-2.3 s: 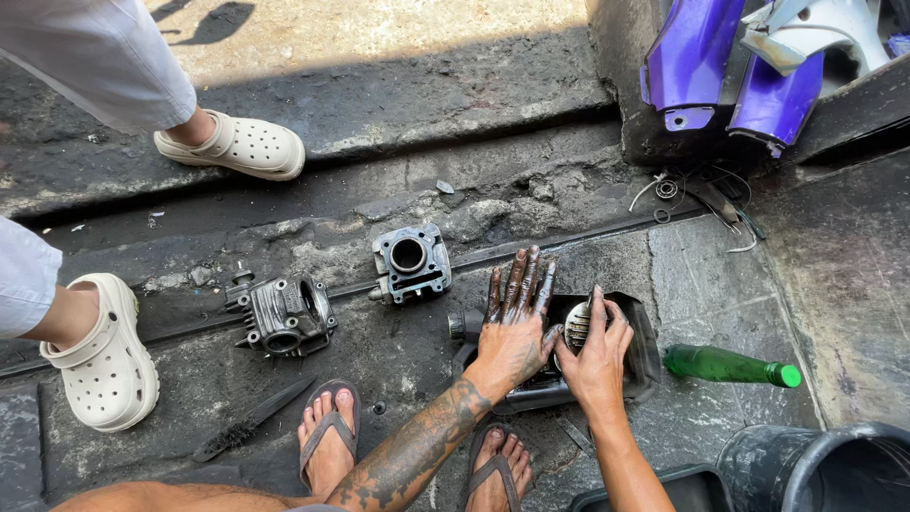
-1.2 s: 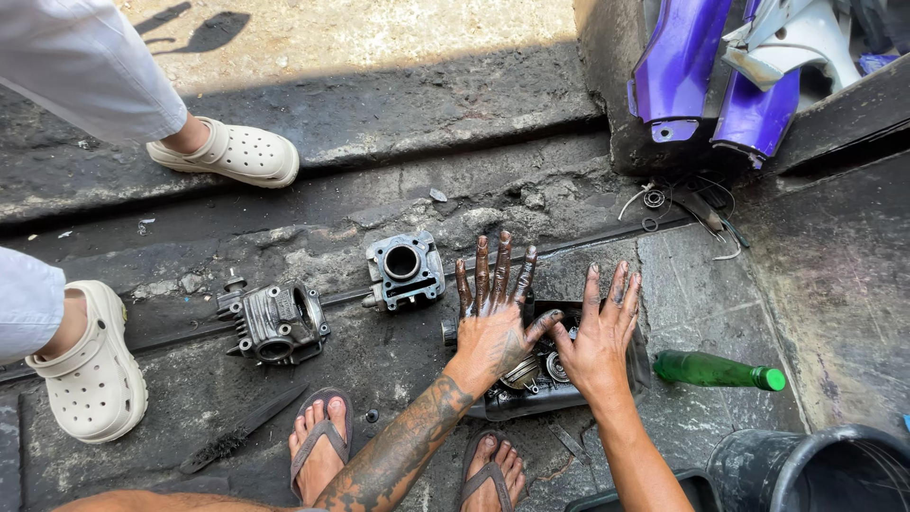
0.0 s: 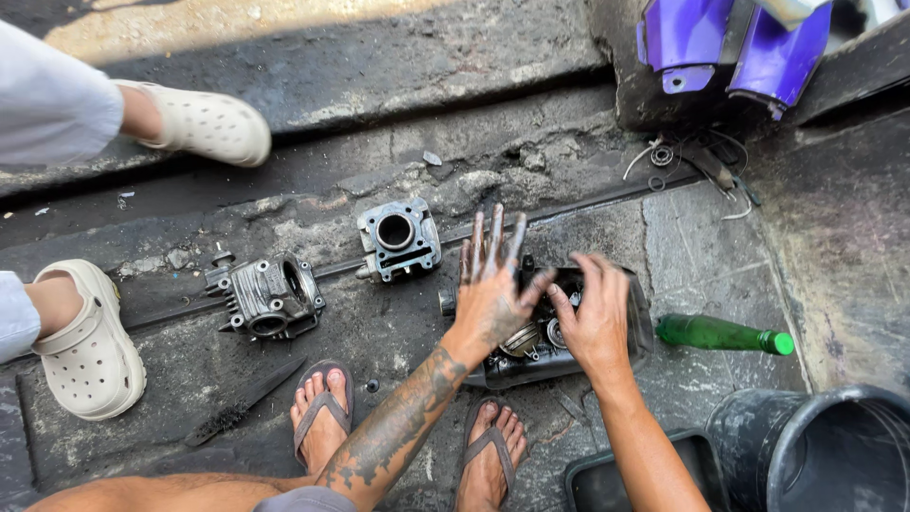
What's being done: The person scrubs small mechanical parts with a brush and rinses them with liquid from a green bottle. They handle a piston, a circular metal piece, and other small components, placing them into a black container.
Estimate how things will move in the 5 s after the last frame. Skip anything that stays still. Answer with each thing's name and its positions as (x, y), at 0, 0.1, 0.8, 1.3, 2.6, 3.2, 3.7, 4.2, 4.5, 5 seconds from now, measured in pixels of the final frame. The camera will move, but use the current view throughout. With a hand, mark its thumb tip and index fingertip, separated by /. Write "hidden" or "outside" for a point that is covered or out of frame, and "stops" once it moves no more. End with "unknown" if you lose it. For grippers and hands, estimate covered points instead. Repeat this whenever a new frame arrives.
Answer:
finned silver metal cover: (520, 340) (520, 340) (550, 315) (479, 296) (508, 316) (515, 322) (515, 343) (517, 340) (532, 341) (525, 339)
dark-handled paintbrush: hidden hidden hidden (511, 304) (552, 357) (555, 359) (561, 344) (562, 343) (589, 333) (606, 323)
left hand: (555, 275)/(519, 212) (529, 257)/(513, 236) (507, 301)/(529, 302) (447, 281)/(481, 269) (470, 297)/(516, 296) (473, 297)/(531, 304) (490, 293)/(529, 320) (500, 295)/(521, 335) (521, 315)/(522, 347) (505, 299)/(527, 338)
right hand: (549, 290)/(578, 254) (533, 311)/(547, 291) (532, 338)/(568, 299) (510, 316)/(518, 294) (540, 351)/(542, 336) (536, 358)/(539, 346) (544, 343)/(543, 330) (553, 346)/(550, 335) (571, 331)/(572, 320) (593, 320)/(594, 311)

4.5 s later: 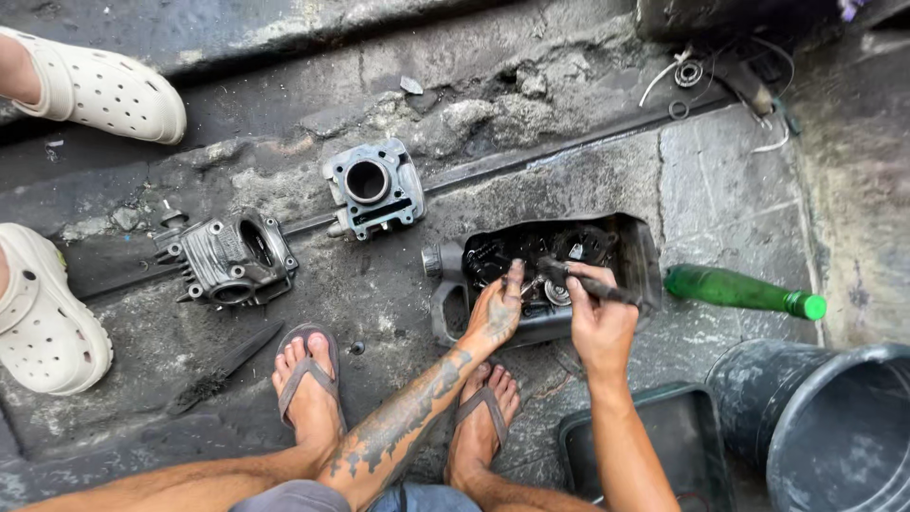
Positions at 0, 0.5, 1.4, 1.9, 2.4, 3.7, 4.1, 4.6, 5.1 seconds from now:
finned silver metal cover: (529, 292) (522, 289) (495, 289) (501, 283) (508, 277) (487, 257) (485, 255) (484, 261) (483, 268)
dark-handled paintbrush: (590, 284) (610, 275) (559, 319) (564, 321) (574, 328) (546, 332) (505, 278) (633, 321) (631, 329)
left hand: (518, 264)/(519, 294) (501, 247)/(525, 286) (463, 245)/(515, 256) (454, 246)/(515, 256) (459, 245)/(513, 247) (445, 232)/(490, 226) (451, 229)/(480, 222) (500, 284)/(498, 269) (552, 292)/(561, 279)
right hand: (571, 283)/(573, 271) (595, 271)/(597, 261) (545, 301)/(550, 289) (556, 308)/(561, 299) (553, 322)/(558, 311) (535, 329)/(537, 319) (505, 277)/(507, 263) (622, 317)/(629, 308) (626, 324)/(632, 318)

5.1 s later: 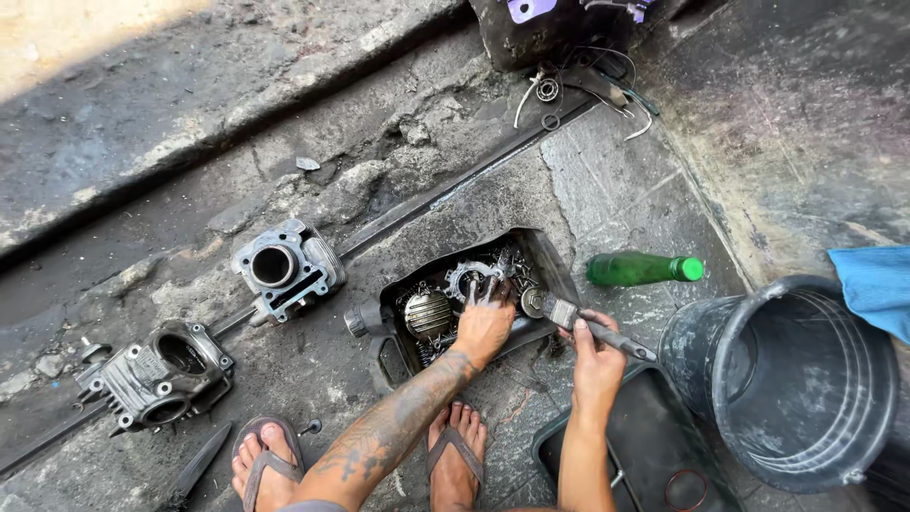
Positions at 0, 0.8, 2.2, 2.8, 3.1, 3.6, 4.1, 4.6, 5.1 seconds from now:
dark-handled paintbrush: (586, 324) (580, 319) (519, 272) (508, 324) (494, 342) (496, 272) (509, 306) (512, 317) (510, 315)
dark round sprocket gear: hidden hidden (440, 295) (472, 316) (467, 324) (460, 308) (461, 310) (464, 311) (471, 311)
silver flanged metal ring: (472, 282) hidden (433, 313) stops
left hand: (509, 310)/(514, 295) (483, 283)/(482, 275) (400, 277)/(448, 263) (435, 297)/(481, 299) (434, 286)/(477, 293) (428, 294)/(467, 284) (424, 294)/(458, 282) (429, 292)/(471, 284) (432, 291)/(472, 285)
right hand: (580, 321)/(584, 313) (569, 314)/(571, 305) (499, 281)/(497, 265) (489, 323)/(486, 309) (479, 332)/(475, 318) (489, 271)/(485, 261) (484, 317)/(479, 304) (487, 321)/(481, 308) (485, 315)/(481, 298)

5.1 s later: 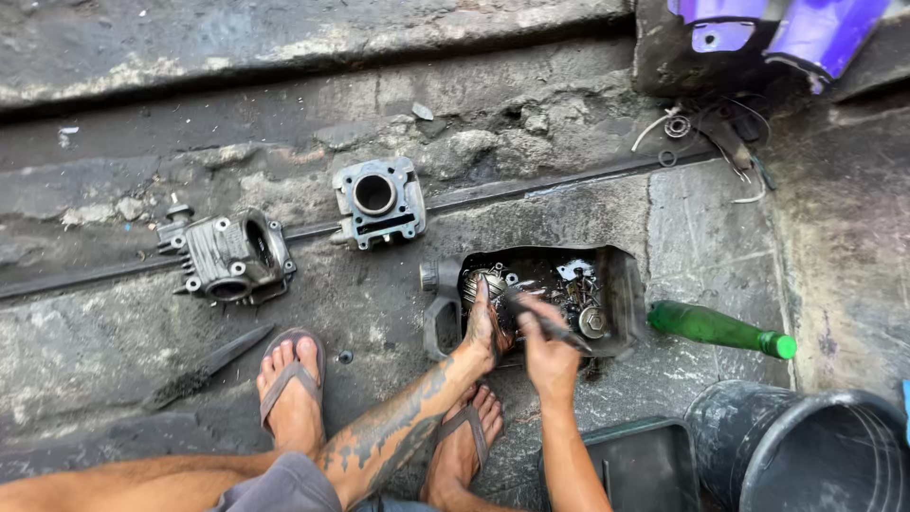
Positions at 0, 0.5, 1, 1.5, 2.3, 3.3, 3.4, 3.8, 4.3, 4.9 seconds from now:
dark-handled paintbrush: (549, 326) (539, 331) (527, 343) (531, 336) (552, 322) (569, 346) (573, 342) (533, 267) (540, 260) (560, 326)
dark round sprocket gear: (509, 309) (499, 305) (502, 297) (495, 311) (512, 311) (503, 320) (503, 321) (488, 300) (478, 276) (497, 303)
left hand: (475, 276)/(514, 285) (472, 275)/(514, 281) (488, 274)/(522, 285) (489, 271)/(518, 278) (480, 279)/(520, 287) (495, 274)/(504, 285) (480, 281)/(506, 296) (482, 264)/(514, 256) (462, 231)/(499, 232) (474, 260)/(517, 260)
right hand: (525, 317)/(527, 300) (521, 320)/(521, 304) (512, 332)/(512, 317) (516, 327)/(513, 310) (525, 318)/(527, 301) (541, 339)/(543, 321) (544, 335)/(548, 317) (528, 271)/(522, 258) (521, 267)/(525, 256) (532, 312)/(538, 295)

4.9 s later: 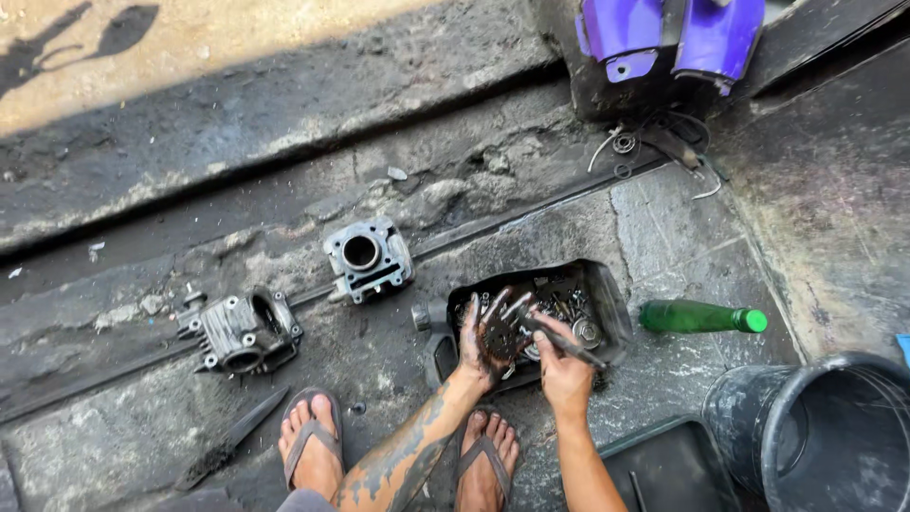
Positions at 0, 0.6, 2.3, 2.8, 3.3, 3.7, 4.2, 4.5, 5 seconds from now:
dark-handled paintbrush: (563, 343) (541, 349) hidden hidden hidden (532, 311) (569, 354) (557, 357) (554, 367)
dark round sprocket gear: (500, 333) (500, 332) hidden hidden hidden (517, 313) (512, 341) (509, 345) (506, 338)
right hand: (533, 334)/(536, 317) (514, 344)/(515, 327) unknown

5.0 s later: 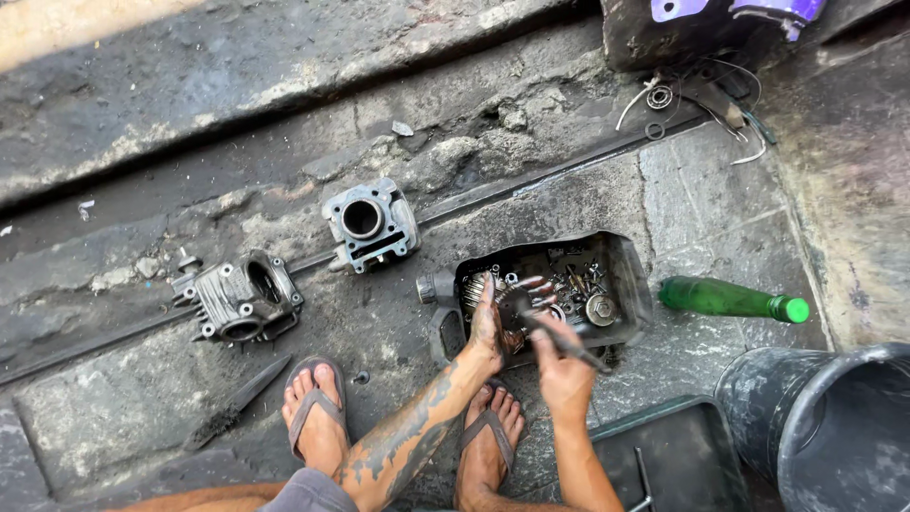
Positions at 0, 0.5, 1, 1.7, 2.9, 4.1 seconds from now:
dark-handled paintbrush: (563, 341) (566, 335) (561, 339) (568, 322) (564, 327) (546, 319)
right hand: (538, 335)/(540, 318) (540, 330)/(541, 314) (531, 330)/(533, 313) (547, 325)/(552, 308) (534, 320)/(540, 300) (525, 323)/(524, 306)

